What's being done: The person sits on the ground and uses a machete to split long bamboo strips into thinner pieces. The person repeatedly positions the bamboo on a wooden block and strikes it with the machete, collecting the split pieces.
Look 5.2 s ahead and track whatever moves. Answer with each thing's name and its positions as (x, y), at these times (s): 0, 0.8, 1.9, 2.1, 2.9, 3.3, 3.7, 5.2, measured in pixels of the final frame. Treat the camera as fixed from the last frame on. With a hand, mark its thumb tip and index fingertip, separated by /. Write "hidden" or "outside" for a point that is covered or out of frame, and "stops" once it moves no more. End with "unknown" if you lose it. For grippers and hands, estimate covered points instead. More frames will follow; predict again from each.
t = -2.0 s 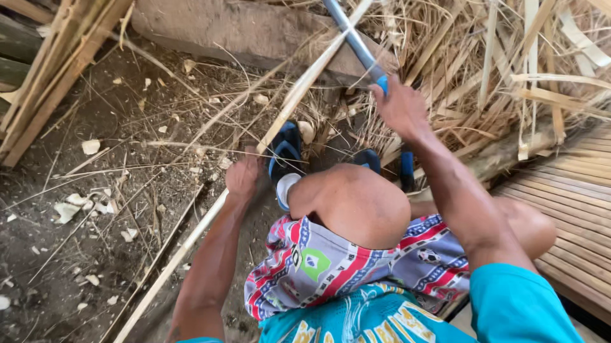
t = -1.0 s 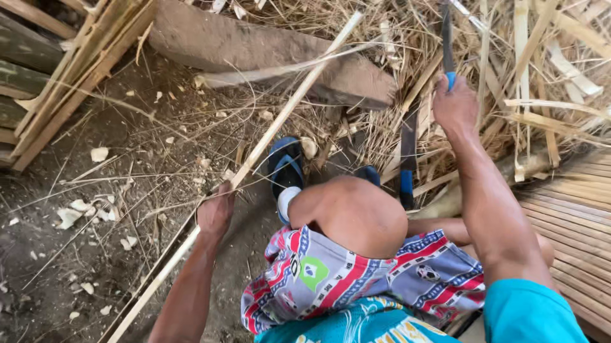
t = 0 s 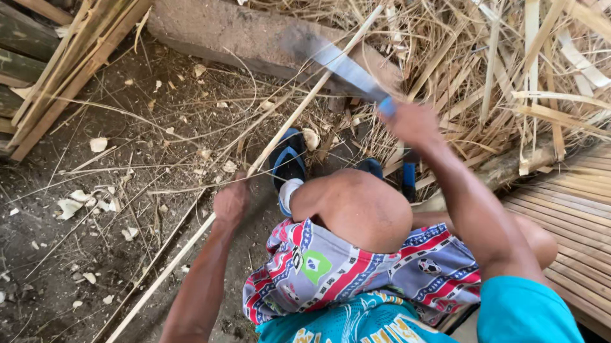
machete with blue handle: (351, 74) (395, 49) (313, 55) (316, 58) (403, 73) (453, 93) (428, 71) (385, 84)
long thin bamboo strip: (244, 178) (246, 180) (241, 166) stops
bunch of thin bamboo shavings: hidden (221, 149) (243, 117) (267, 106) outside (390, 28) (358, 63) hidden
left hand: (247, 182)/(243, 180) (260, 178)/(251, 176) (222, 94)/(222, 95) (260, 100)/(242, 69) outside (370, 44)/(367, 37) (344, 76)/(341, 72) (360, 77)/(362, 65)
right hand: (378, 109)/(393, 111) (405, 76)/(414, 89) (335, 110)/(348, 112) (336, 110)/(347, 116) (391, 136)/(393, 143) (410, 151)/(402, 156) (395, 138)/(400, 130) (384, 140)/(386, 143)

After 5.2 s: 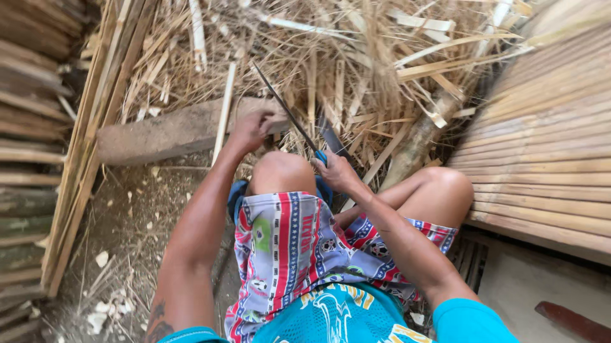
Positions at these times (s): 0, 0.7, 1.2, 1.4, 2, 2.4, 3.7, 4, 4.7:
machete with blue handle: (293, 118) (249, 116) (220, 196) (211, 188) (140, 137) (96, 110) (139, 92) (231, 93) (259, 122)
long thin bamboo strip: (217, 152) (145, 311) outside outside (129, 328) stops
wide pale bamboo strip: hidden hidden hidden hidden (78, 155) (59, 140) (161, 134) (236, 107) (239, 147)
left hand: (270, 121)/(271, 113) (223, 183)/(217, 173) (218, 238)/(214, 235) (221, 260)/(216, 257) (145, 205)/(140, 201) (80, 170)/(51, 163) (148, 172)/(154, 180) (223, 148)/(204, 133) (231, 207)/(225, 204)
right hand: (314, 160)/(321, 162) (278, 149)/(288, 143) (251, 201)/(260, 191) (248, 196)/(256, 185) (181, 153)/(188, 144) (137, 124)/(138, 117) (182, 133)/(187, 129) (267, 143)/(274, 131) (295, 157)/(298, 142)

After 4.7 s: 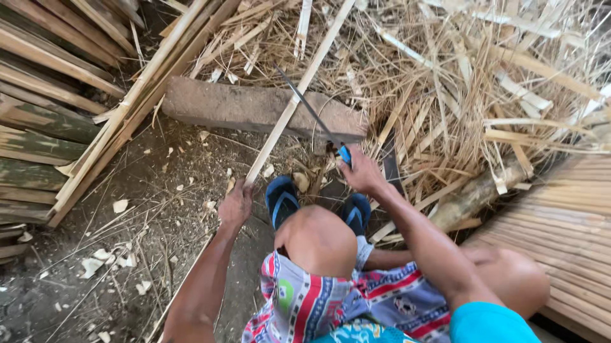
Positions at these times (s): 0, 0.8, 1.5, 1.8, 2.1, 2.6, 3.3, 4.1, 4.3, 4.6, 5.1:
machete with blue handle: (314, 114) (324, 113) (296, 131) (276, 170) (273, 163) (268, 155) (292, 112) (314, 99) (297, 111) (302, 112) (280, 126)
wide pale bamboo strip: (279, 129) (292, 133) (284, 150) (278, 155) (277, 157) (276, 161) (268, 174) (264, 163) (262, 166) (262, 170) (249, 190)
left hand: (252, 187)/(246, 182) (272, 170)/(269, 170) (269, 180)/(269, 187) (259, 183)/(259, 197) (258, 187)/(260, 202) (274, 183)/(260, 183) (264, 208)/(252, 208) (244, 221)/(232, 221) (251, 211)/(235, 211) (261, 193)/(246, 193) (263, 181)/(254, 177)
right hand: (339, 162)/(346, 148) (349, 155)/(357, 147) (329, 159)/(346, 156) (321, 184)/(335, 170) (314, 183)/(324, 165) (308, 179)/(323, 170) (325, 155)/(340, 155) (341, 129)/(360, 129) (325, 142)/(343, 136) (331, 138)/(345, 131) (319, 145)/(332, 142)

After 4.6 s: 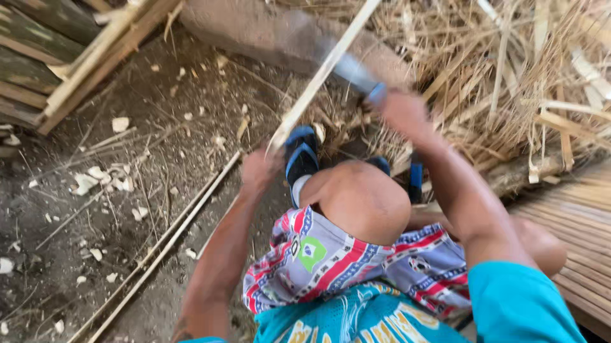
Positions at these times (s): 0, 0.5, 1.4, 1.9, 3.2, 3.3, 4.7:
machete with blue handle: (344, 65) (318, 79) (323, 76) (298, 100) (300, 123) (341, 55) (323, 91)
wide pale bamboo strip: (288, 126) (275, 146) (268, 165) (261, 171) (256, 171) (256, 169) (270, 167)
left hand: (286, 150)/(270, 148) (292, 138)/(282, 132) (280, 166)/(268, 164) (293, 146)/(278, 143) (288, 149)/(286, 146) (274, 152)/(276, 154) (272, 176)/(259, 171)
right hand: (373, 99)/(387, 92) (359, 105)/(373, 103) (359, 113)/(373, 114) (338, 134)/(352, 131) (356, 122)/(369, 119) (371, 105)/(387, 104) (356, 126)/(372, 124)

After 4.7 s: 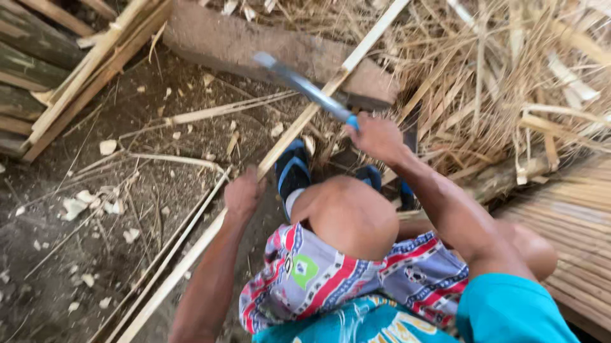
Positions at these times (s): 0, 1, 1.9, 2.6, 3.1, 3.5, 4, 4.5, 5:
machete with blue handle: (311, 91) (327, 68) (303, 108) (347, 72) (394, 47) (312, 81) (373, 53) (345, 68) (342, 76)
wide pale bamboo strip: (262, 170) (259, 165) (266, 167) (261, 172) (267, 176) (273, 169) (261, 174) (260, 180) (247, 202)
left hand: (264, 178)/(251, 174) (271, 166)/(258, 162) (282, 156)/(275, 155) (267, 172)/(259, 167) (259, 202)/(242, 195) (301, 137)/(296, 143) (278, 154)/(277, 160) (267, 162)/(267, 174) (313, 201)/(305, 192)
right hand: (346, 126)/(362, 123) (375, 105)/(383, 97) (351, 126)/(366, 124) (375, 110)/(392, 105) (405, 88)/(420, 92) (349, 121)/(364, 116) (387, 92)/(402, 95) (370, 110)/(384, 114) (365, 115)/(382, 111)

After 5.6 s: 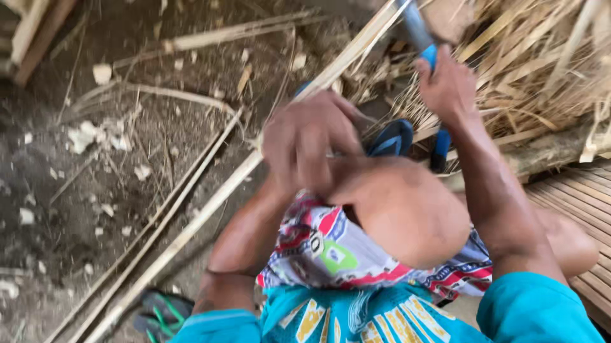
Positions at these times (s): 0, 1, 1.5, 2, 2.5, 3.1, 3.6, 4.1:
machete with blue handle: (413, 24) (393, 8) (357, 13) outside outside outside outside (333, 86)
wide pale bamboo strip: (243, 170) (277, 153) (273, 146) (267, 146) (273, 143) (279, 144) (275, 146) (272, 153)
left hand: (353, 119)/(358, 116) (300, 120)/(296, 134) (289, 123)/(286, 138) (312, 102)/(302, 104) (290, 128)/(288, 140) (307, 108)/(320, 116) (299, 136)/(298, 135) (290, 139)/(291, 145)
right hand: (421, 59)/(439, 59) (414, 56)/(434, 61) (392, 69)/(408, 74) (465, 30)/(475, 44) (443, 47)/(463, 58) (441, 54)/(456, 55) (438, 44)/(452, 57) (400, 100)/(412, 102)

